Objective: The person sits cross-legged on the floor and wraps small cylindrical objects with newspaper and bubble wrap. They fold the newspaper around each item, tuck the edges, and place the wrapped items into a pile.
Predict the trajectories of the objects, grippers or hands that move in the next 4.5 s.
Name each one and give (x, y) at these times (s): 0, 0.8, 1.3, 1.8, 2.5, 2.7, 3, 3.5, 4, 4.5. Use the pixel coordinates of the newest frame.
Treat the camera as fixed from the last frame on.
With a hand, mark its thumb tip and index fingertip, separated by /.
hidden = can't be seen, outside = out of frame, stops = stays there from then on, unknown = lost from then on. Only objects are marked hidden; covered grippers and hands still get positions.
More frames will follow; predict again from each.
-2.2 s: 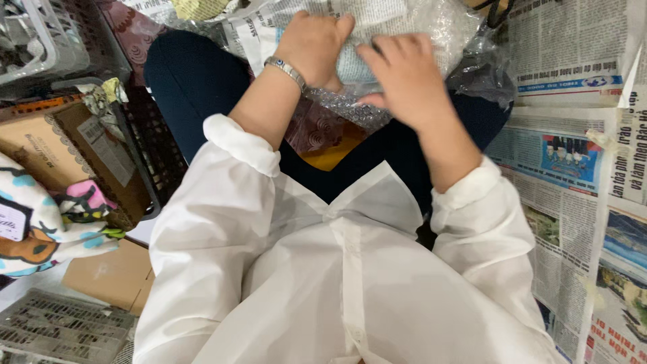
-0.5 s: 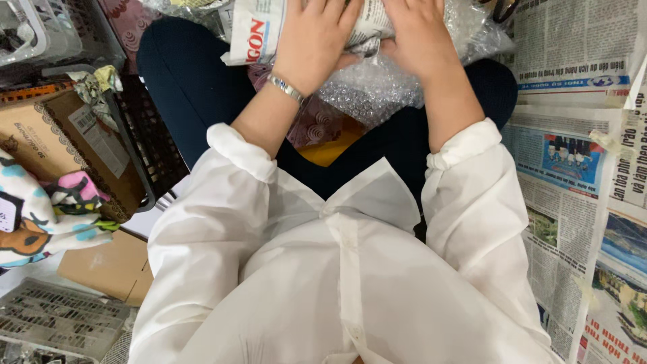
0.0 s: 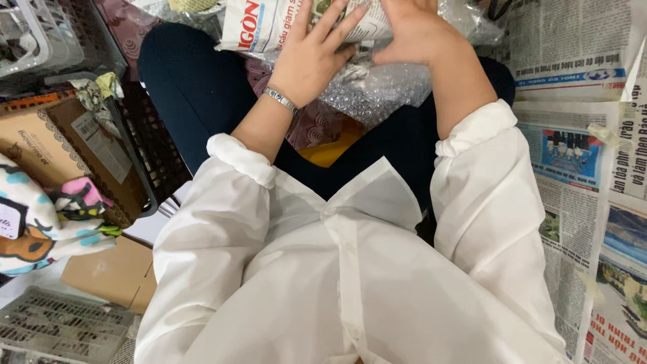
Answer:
newspaper-wrapped cylinder with red lettering: (323, 20) outside (316, 6) (312, 95) (264, 53) (312, 102) (325, 131) (334, 115) (327, 111) (338, 107)
left hand: (347, 54)/(356, 45) (343, 73)/(337, 40) (323, 64)/(326, 35) (346, 106)/(329, 56) (315, 97)/(297, 59) (304, 96)/(293, 63) (317, 115)/(307, 89) (341, 119)/(318, 85) (331, 118)/(317, 84) (339, 122)/(316, 80)

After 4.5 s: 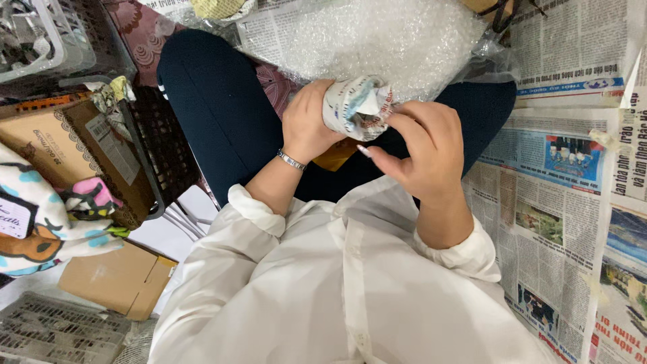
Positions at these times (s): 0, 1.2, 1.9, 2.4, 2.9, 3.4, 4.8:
newspaper-wrapped cylinder with red lettering: (354, 108) (356, 106) (351, 101) (346, 106) (344, 99) stops
left hand: (354, 123)/(333, 81) (354, 118)/(342, 86) (349, 123)/(334, 82) (346, 130)/(336, 86) (349, 125)/(329, 80) (350, 126)/(339, 83) (346, 111)/(337, 83)
right hand: (363, 146)/(385, 115) (336, 133)/(360, 111) (334, 130)/(355, 126) (326, 140)/(331, 118) (337, 137)/(350, 108) (331, 130)/(340, 111) (326, 133)/(346, 116)

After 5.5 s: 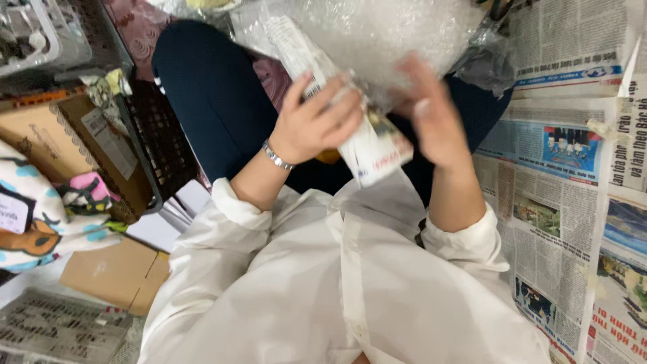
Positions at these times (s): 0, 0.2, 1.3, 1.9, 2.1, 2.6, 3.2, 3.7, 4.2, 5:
newspaper-wrapped cylinder with red lettering: (342, 106) (351, 114) (354, 35) (354, 35) (351, 36) (345, 39) (344, 42) (351, 42) (356, 46) (351, 47)
left hand: (349, 114)/(356, 112) (362, 143)/(367, 140) (363, 86)/outside (363, 71)/(347, 4) (364, 69)/(342, 3) (357, 70)/(339, 5) (353, 72)/(343, 11) (360, 71)/(354, 8) (360, 69)/(346, 11) (369, 63)/(337, 18)
right hand: (415, 113)/(408, 74) (373, 156)/(349, 116) (337, 72)/(366, 16) (367, 32)/outside (363, 30)/outside (327, 72)/(359, 8) (361, 28)/outside (371, 39)/outside (350, 51)/(350, 12) (369, 28)/(356, 20)

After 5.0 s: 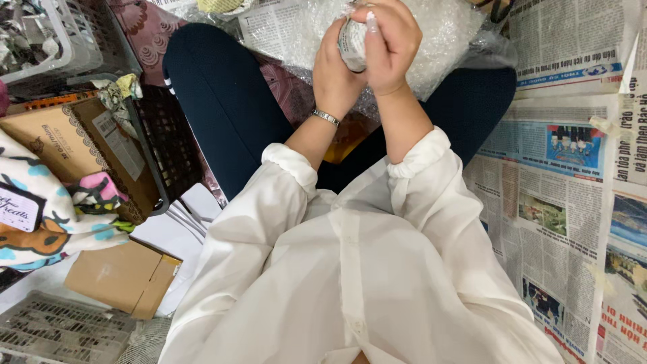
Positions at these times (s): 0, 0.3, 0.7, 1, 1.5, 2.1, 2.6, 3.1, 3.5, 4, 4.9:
newspaper-wrapped cylinder with red lettering: (355, 44) (362, 42) (362, 33) (351, 56) (331, 80) (322, 83) (336, 97) (337, 91) (364, 71) (328, 78) (360, 68)
left hand: (372, 62)/(341, 18) (372, 66)/(340, 17) (362, 88)/(328, 30) (305, 50)/(331, 55) (310, 69)/(337, 81) (321, 106)/(313, 60) (330, 143)/(337, 47) (335, 130)/(333, 49) (342, 119)/(320, 56) (338, 113)/(330, 74) (327, 90)/(324, 55)
right hand: (372, 23)/(360, 16) (369, 28)/(365, 4) (375, 23)/outside (357, 57)/(354, 35) (310, 143)/(300, 130) (317, 152)/(330, 75) (320, 139)/(322, 94) (318, 140)/(318, 94) (331, 115)/(340, 77) (319, 131)/(344, 67) (327, 116)/(347, 70)

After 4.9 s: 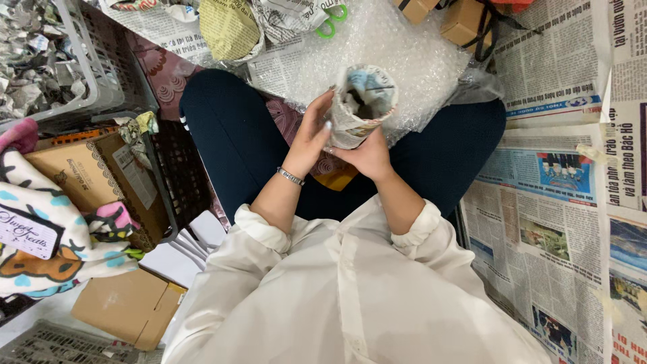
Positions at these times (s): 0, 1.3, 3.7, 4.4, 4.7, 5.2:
newspaper-wrapped cylinder with red lettering: (361, 107) outside outside outside outside hidden
white ceramic cup with blue rim: hidden hidden hidden hidden (354, 22) (400, 62)
small newspaper piece with blue print: hidden hidden hidden hidden (329, 74) (295, 82)
left hand: (331, 127)/(327, 96) (344, 116)/(342, 103) unknown
right hand: (330, 150)/(349, 109) outside (355, 65)/(352, 38) (359, 63)/(376, 17) (348, 120)/(347, 54) (372, 91)/(420, 48)

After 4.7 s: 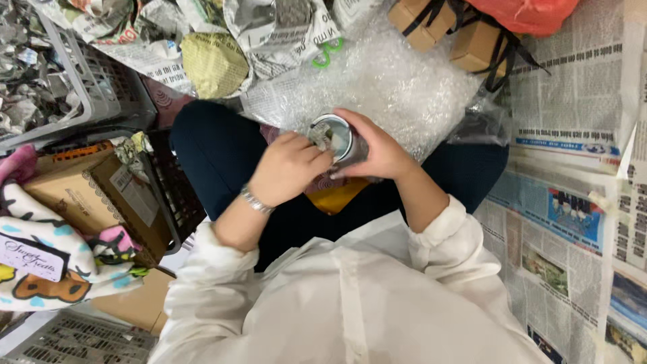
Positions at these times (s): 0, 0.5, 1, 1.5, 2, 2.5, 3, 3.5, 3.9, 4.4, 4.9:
white ceramic cup with blue rim: (339, 141) (394, 148) (401, 189) (401, 189) (401, 189) (401, 189) (401, 189) (401, 189) (401, 189) (401, 189) hidden
small newspaper piece with blue print: (319, 138) (284, 144) (342, 171) (331, 165) (331, 160) (343, 164) (342, 176) (289, 215) (318, 203) (344, 155) (327, 159)
left hand: (319, 165)/(326, 157) (288, 165)/(287, 149) (325, 183)/(334, 163) (325, 183)/(317, 152) (330, 184)/(315, 151) (314, 174)/(305, 164) (298, 162)/(300, 154) (251, 185)/(265, 184) (293, 163)/(291, 149) (337, 189)/(301, 161) (357, 193)/(348, 158)
right hand: (341, 175)/(341, 108) (369, 138)/(421, 101) (333, 195)/(360, 156) (338, 190)/(344, 153) (357, 176)/(348, 150) (395, 151)/(379, 140) (407, 157)/(388, 140) (331, 222)/(320, 205) (329, 210)/(322, 194) (378, 162)/(377, 149) (416, 152)/(426, 136)

